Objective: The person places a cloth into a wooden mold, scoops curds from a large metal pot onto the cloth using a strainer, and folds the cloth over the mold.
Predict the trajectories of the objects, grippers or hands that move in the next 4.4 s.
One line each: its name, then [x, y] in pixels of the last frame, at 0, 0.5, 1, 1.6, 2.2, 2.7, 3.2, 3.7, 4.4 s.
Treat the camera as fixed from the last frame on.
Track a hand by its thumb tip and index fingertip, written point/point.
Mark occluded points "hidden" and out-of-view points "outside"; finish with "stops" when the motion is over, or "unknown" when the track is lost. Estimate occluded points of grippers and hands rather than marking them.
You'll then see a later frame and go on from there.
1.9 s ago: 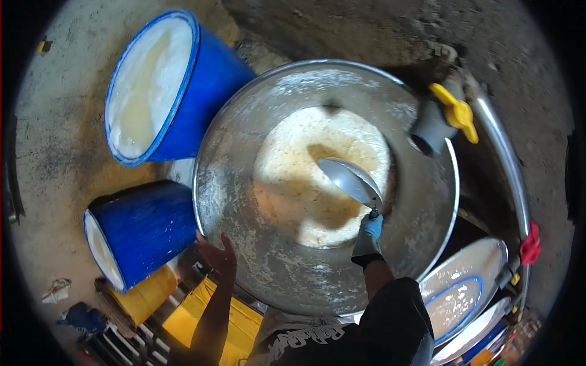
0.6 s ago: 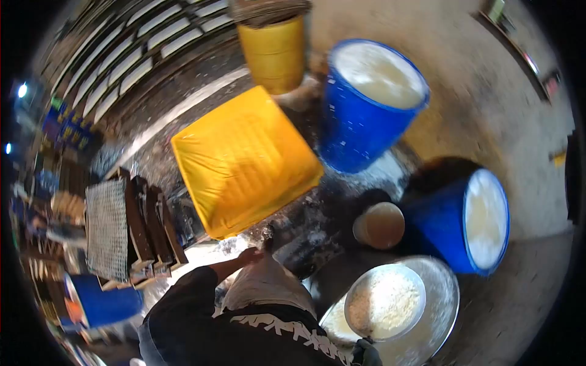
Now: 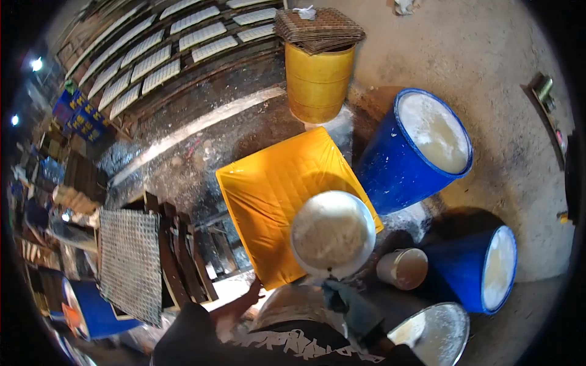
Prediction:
round metal scoop with black handle: [332, 235] [335, 169] [455, 312] [410, 352] [400, 322] [415, 346] [372, 278] [303, 201] [455, 309]
left hand: [259, 271]/[266, 276] [262, 270]/[270, 272] [273, 288]/[271, 292] [381, 312]/[375, 310] [379, 312]/[373, 310] [358, 295]/[356, 292] [241, 219]/[230, 203] [235, 214]/[228, 198] [294, 235]/[293, 230]
right hand: [330, 279]/[331, 288] [332, 205]/[334, 208] [421, 324]/[419, 325] [395, 355]/[396, 355] [379, 337]/[378, 340] outside [361, 325]/[360, 328] [298, 244]/[303, 249] [426, 318]/[425, 319]

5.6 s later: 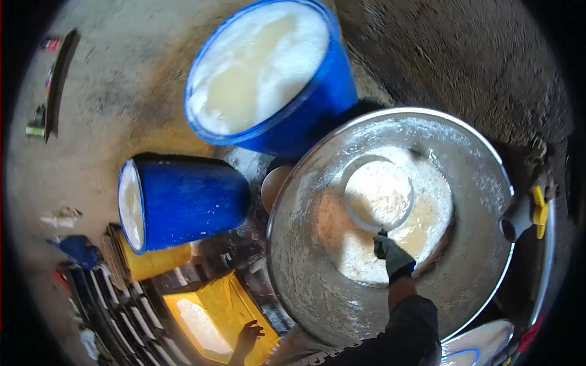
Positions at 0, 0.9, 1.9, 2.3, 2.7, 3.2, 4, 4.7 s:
round metal scoop with black handle: [378, 195] [213, 341] [150, 292] [352, 263] [432, 267] [417, 200] [259, 319] [191, 334]
left hand: [258, 328]/[256, 321] outside/[258, 357] [230, 363]/[233, 356] [210, 337]/[205, 334] [259, 316]/[258, 308] [262, 310]/[261, 307] [270, 358]/[276, 359] [247, 362]/[255, 355]
right hand: [373, 237]/[380, 240] [236, 364]/outside [176, 306]/[176, 300] [325, 305]/[328, 306] [404, 256]/[403, 256] [400, 232]/[404, 237] [299, 362]/[302, 365] [213, 346]/[213, 349]

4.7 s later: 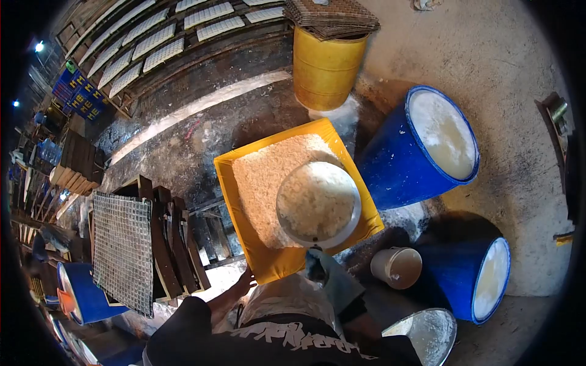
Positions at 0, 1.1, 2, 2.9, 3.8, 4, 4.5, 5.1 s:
round metal scoop with black handle: [318, 206] [389, 363] [359, 343] [392, 312] [352, 183] [435, 203] [406, 362] [375, 324]
left hand: [250, 261]/[259, 264] [319, 307]/[312, 301] [355, 310]/[344, 305] [254, 272]/[254, 276] [240, 232]/[250, 231] [241, 237]/[233, 230] [365, 292]/[367, 281] [377, 313]/[383, 297]
right hand: [313, 250]/[313, 256] outside [349, 365]/[346, 364] [370, 343]/[371, 348] [346, 227]/[349, 227] [417, 246]/[424, 247] [385, 363]/[383, 364] [357, 338]/[356, 339]

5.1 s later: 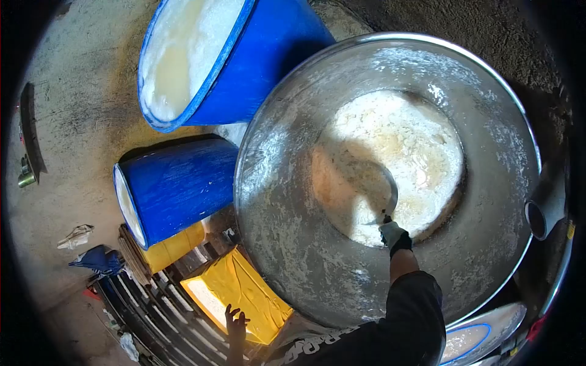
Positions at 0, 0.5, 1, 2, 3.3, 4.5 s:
round metal scoop with black handle: [363, 192] [338, 233] [265, 306] [202, 307] [411, 140] [266, 322]
left hand: [242, 314]/[230, 305] [259, 319]/[261, 314] [287, 330]/[292, 327] [248, 339]/[253, 327] [245, 311]/[244, 309] [245, 323]/[255, 311]
right hand: [379, 228]/[379, 230] [367, 278]/[372, 282] [310, 352]/[313, 358] [220, 315]/[221, 318] [397, 171]/[398, 168] [281, 333]/[283, 335]

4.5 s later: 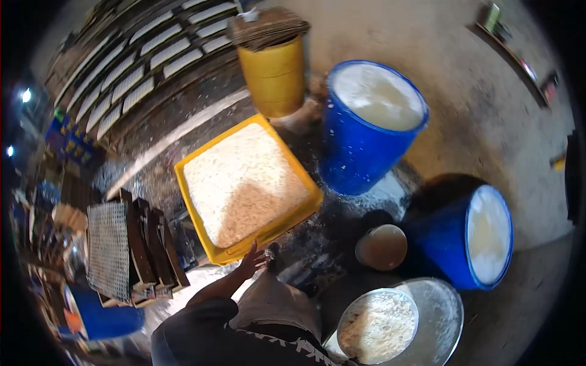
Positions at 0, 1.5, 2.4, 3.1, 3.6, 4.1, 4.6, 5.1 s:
round metal scoop with black handle: [377, 327] [407, 195] [382, 352] [415, 327] [358, 289] [243, 186] [311, 145] [397, 342]
left hand: [254, 245]/[262, 247] [254, 238]/[265, 248] [339, 285]/[335, 281] [327, 282]/[324, 275] [256, 228]/[270, 233] [256, 232]/[268, 232] [254, 231]/[268, 239] [304, 266]/[299, 264]
right hand: [356, 335]/[353, 336] [372, 236]/[380, 236] [375, 337]/[373, 338] [386, 343]/[386, 347] [332, 335]/[332, 341] [245, 231]/[244, 235] [314, 191]/[322, 192] [369, 332]/[367, 333]

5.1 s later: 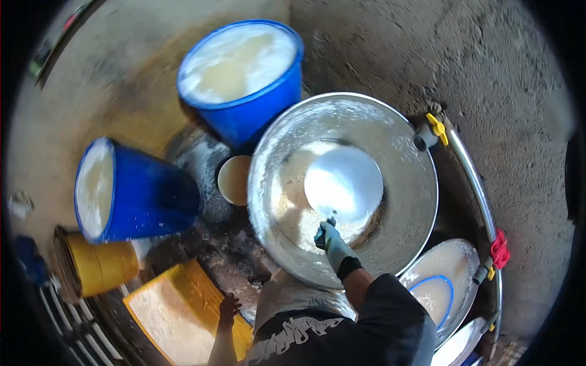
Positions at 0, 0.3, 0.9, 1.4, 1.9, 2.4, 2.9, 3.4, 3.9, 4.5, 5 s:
round metal scoop with black handle: [343, 185] [370, 228] [356, 180] [320, 185] [217, 284] [171, 335] [149, 304] [257, 180] [373, 184] [328, 225] [316, 214]
left hand: [231, 295]/[234, 295] [246, 268]/[247, 269] [246, 264]/[245, 267] [239, 298]/[240, 295] [253, 345]/[260, 344] outside/[215, 354] outside/[215, 354] [189, 334]/[184, 338] [255, 264]/[254, 262] [253, 247]/[252, 248] [241, 285]/[243, 283]
right hand: [321, 221]/[322, 224] [341, 220]/[342, 220] [344, 205]/[348, 208] [332, 231]/[336, 233] [265, 309]/[270, 311] [199, 342]/[201, 341] [176, 310]/[178, 310] [261, 235]/[266, 233] [384, 206]/[385, 211] [354, 240]/[356, 240] [349, 245]/[353, 246]

